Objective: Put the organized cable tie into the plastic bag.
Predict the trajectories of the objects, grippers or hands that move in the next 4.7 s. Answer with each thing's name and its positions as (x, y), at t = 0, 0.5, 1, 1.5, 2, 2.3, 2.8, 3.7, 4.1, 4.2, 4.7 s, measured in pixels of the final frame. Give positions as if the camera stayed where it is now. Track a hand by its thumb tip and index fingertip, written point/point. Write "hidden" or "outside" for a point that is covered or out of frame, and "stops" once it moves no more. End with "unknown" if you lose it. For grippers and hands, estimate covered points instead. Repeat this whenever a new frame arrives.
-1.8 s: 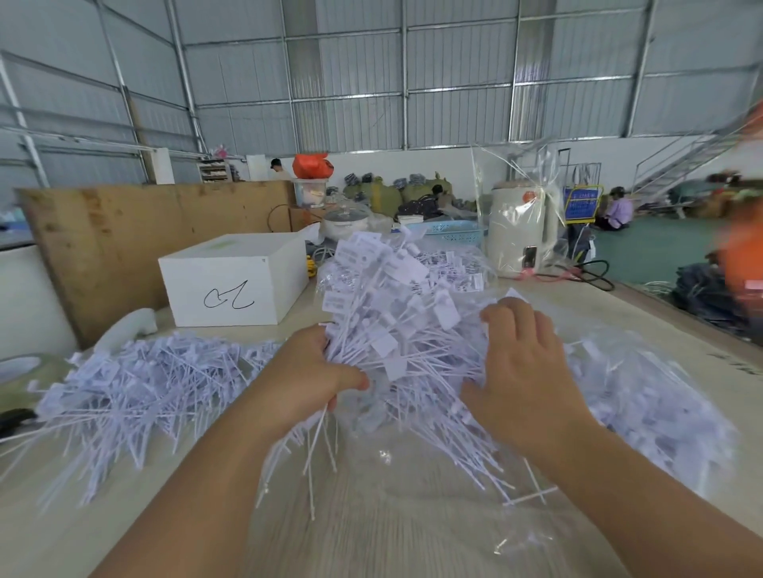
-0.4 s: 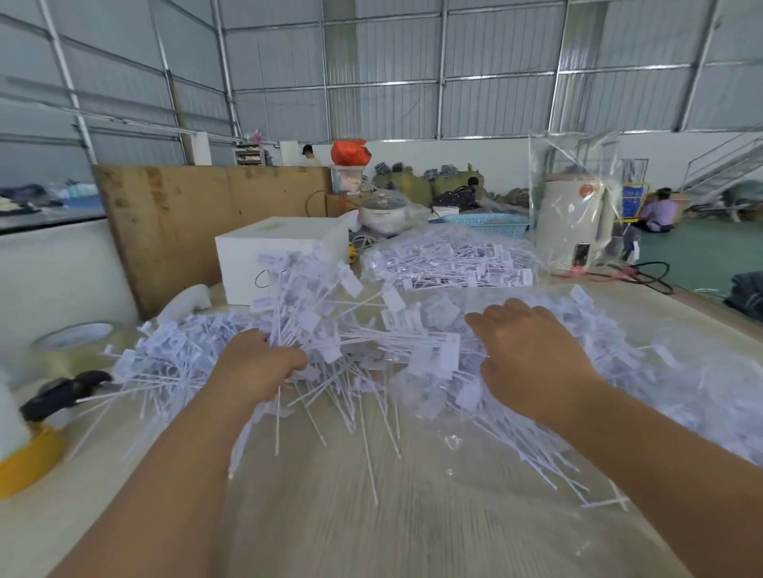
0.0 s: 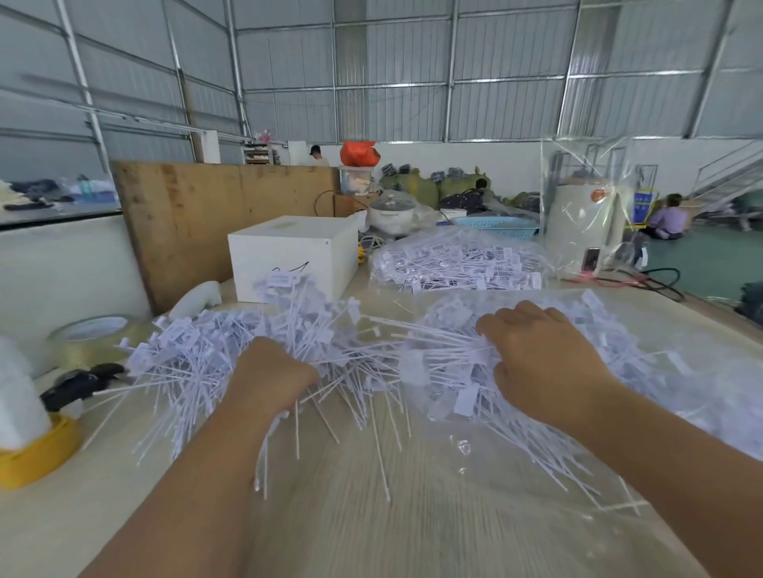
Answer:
bundle of white cable ties: (483, 348) (470, 355) (448, 345) (503, 332) (581, 307) (584, 371) (583, 372) (580, 321) (606, 356) (612, 345) (545, 269)
left hand: (314, 379)/(292, 377) (341, 374)/(284, 324) (357, 360)/(324, 316) (409, 369)/(410, 354) (492, 346)/(492, 321) (494, 383)/(501, 369) (488, 394)/(497, 380) (521, 373)/(510, 352) (529, 390)/(549, 345) (520, 393)/(543, 328) (445, 365)/(455, 375)
right hand: (504, 352)/(476, 328) (408, 389)/(426, 347) (420, 375)/(417, 372) (441, 351)/(421, 346) (530, 334)/(475, 329) (562, 418)/(508, 373) (549, 403)/(537, 316) (530, 345)/(517, 364) (544, 349)/(555, 337) (545, 346)/(540, 339) (490, 288)/(514, 278)

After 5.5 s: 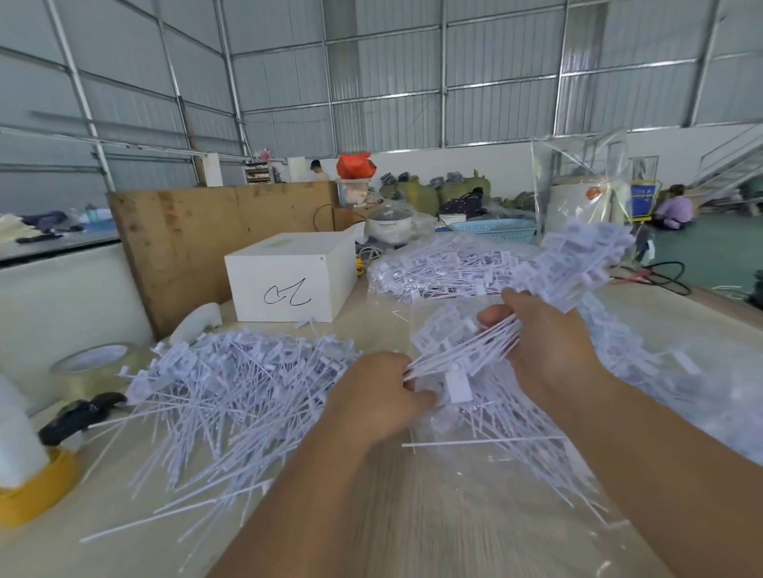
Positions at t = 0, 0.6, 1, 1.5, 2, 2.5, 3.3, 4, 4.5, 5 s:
bundle of white cable ties: (531, 304) (593, 286) (471, 323) (532, 321) (577, 303) (620, 308) (539, 366) (550, 340) (523, 361) (521, 373)
left hand: (435, 394)/(403, 397) (422, 336)/(409, 373) (462, 324)/(497, 336) (490, 384)/(511, 340) (501, 398)/(506, 393) (478, 366)/(486, 385) (387, 341)/(394, 334) (509, 339)/(499, 320) (552, 339)/(414, 233) (550, 328)/(526, 260)
right hand: (502, 289)/(499, 293) (547, 285)/(565, 308) (457, 389)/(452, 380) (488, 328)/(491, 344) (530, 299)/(525, 318) (564, 304)/(572, 332) (493, 395)/(491, 397) (500, 357)/(513, 375) (470, 403)/(485, 429) (457, 406)/(489, 436)

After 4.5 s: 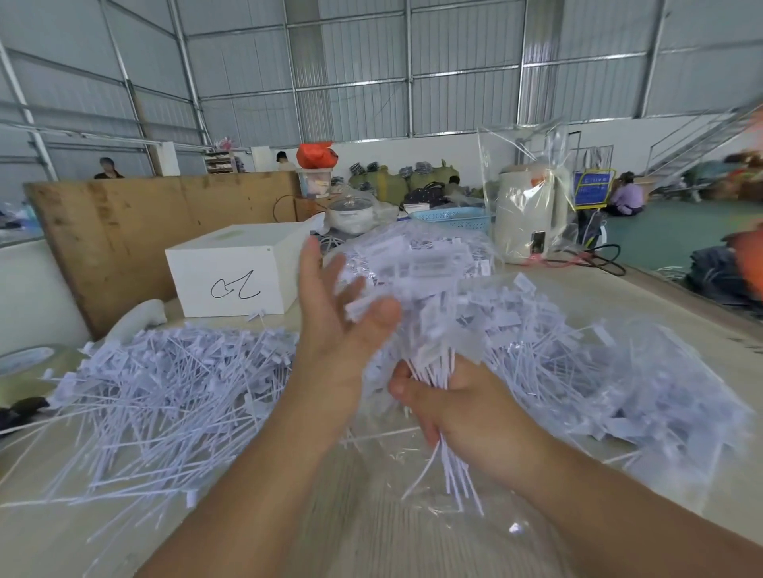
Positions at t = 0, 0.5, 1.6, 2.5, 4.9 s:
clear plastic bag of cable ties: (560, 381) (560, 381) (560, 381) (560, 348) (535, 359)
bundle of white cable ties: (427, 340) (420, 350) (476, 346) (498, 371) (423, 392)
left hand: (428, 315)/(326, 218) (429, 304)/(419, 241) (426, 346)/(445, 378) (400, 350)/(414, 367) (415, 411)/(409, 413)
right hand: (387, 383)/(397, 406) (373, 386)/(399, 413) (428, 352)/(464, 383) (502, 437)/(498, 437) (419, 399)/(411, 396)

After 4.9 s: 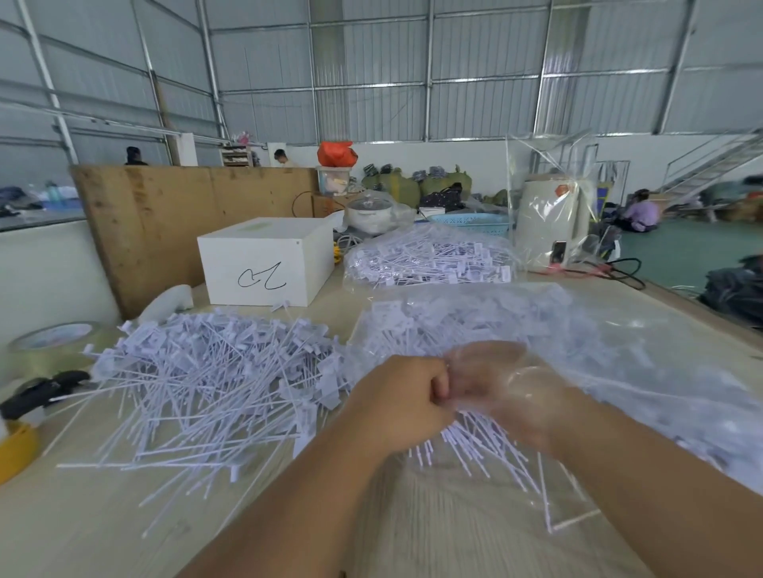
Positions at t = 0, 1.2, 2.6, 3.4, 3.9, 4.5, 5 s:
clear plastic bag of cable ties: (566, 364) (555, 352) (589, 368) (588, 372) (570, 372) (530, 367) (530, 367)
bundle of white cable ties: (459, 387) (462, 348) hidden hidden hidden hidden hidden
left hand: (449, 406)/(445, 406) (456, 366)/(457, 396) (472, 426)/(455, 395) (521, 472)/(517, 481) (537, 493)/(532, 500) (392, 346)/(388, 347) (325, 357)/(285, 338)
right hand: (455, 394)/(447, 390) (455, 323)/(418, 367) (486, 397)/(482, 377) (544, 403)/(551, 420) (538, 395)/(524, 386) (505, 343)/(509, 346) (372, 416)/(370, 415)

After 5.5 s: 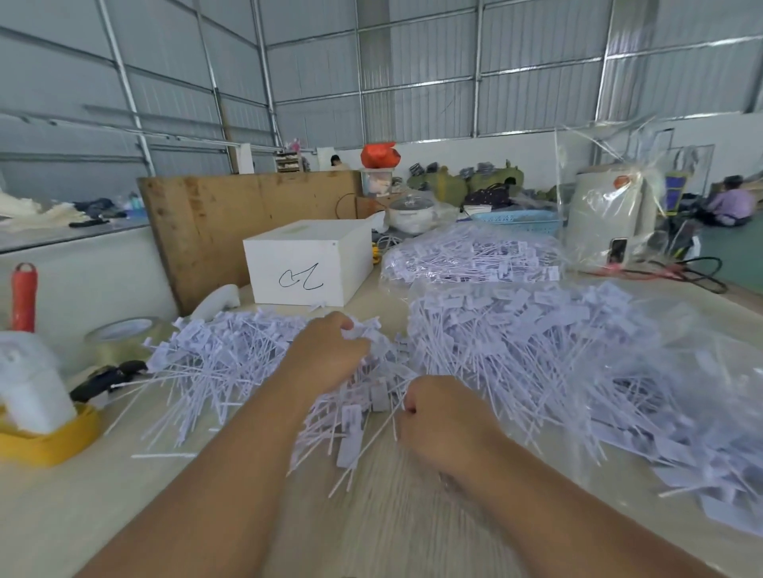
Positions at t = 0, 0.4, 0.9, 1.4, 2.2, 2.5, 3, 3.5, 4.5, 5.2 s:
bundle of white cable ties: (352, 387) (344, 388) (341, 377) (353, 350) (370, 361) (375, 356) (333, 346) (376, 333) (387, 331) (399, 350)
left hand: (367, 340)/(352, 322) (367, 386)/(324, 395) (346, 374)/(327, 372) (367, 354)/(361, 346) (364, 368)/(370, 353) (381, 377)/(379, 347) (339, 343)/(324, 320) (376, 362)/(376, 318) (377, 356)/(388, 312) (392, 368)/(399, 341)
right hand: (413, 417)/(422, 426) (355, 385)/(404, 433) (342, 407)/(351, 414) (354, 388)/(346, 345) (400, 344)/(394, 346) (383, 337)/(372, 336) (389, 374)/(382, 360) (364, 356)/(346, 374) (357, 349)/(339, 357) (367, 366)/(357, 363)

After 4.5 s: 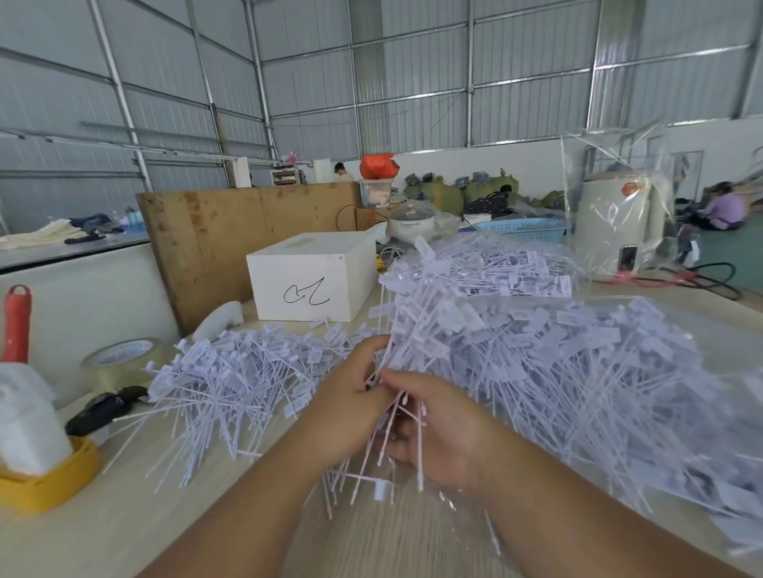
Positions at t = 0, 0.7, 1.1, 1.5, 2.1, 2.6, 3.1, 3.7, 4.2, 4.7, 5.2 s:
bundle of white cable ties: (408, 352) (421, 371) (424, 375) (422, 374) (422, 374) (422, 379) (403, 348) (427, 322) (433, 325) (405, 351) (383, 348)
single white cable tie: (352, 477) (362, 482) (362, 482) (359, 551) (378, 426) hidden hidden hidden hidden hidden hidden
left hand: (396, 378)/(409, 331) (417, 393)/(421, 361) (383, 472)/(369, 433) (396, 554)/(383, 501) (370, 444)/(364, 442) (341, 369)/(332, 384) (381, 351)/(393, 349) (410, 399)/(383, 423) (395, 395)/(379, 407) (368, 361)/(379, 375) (416, 380)/(415, 350)
right hand: (377, 372)/(357, 380) (386, 389)/(375, 386) (394, 387)/(392, 393) (382, 392)/(384, 400) (383, 383)/(395, 388) (389, 386)/(397, 379) (384, 392)/(359, 360) (394, 348)/(399, 338) (400, 351)/(406, 335) (390, 385)/(377, 371) (379, 395)/(368, 360)

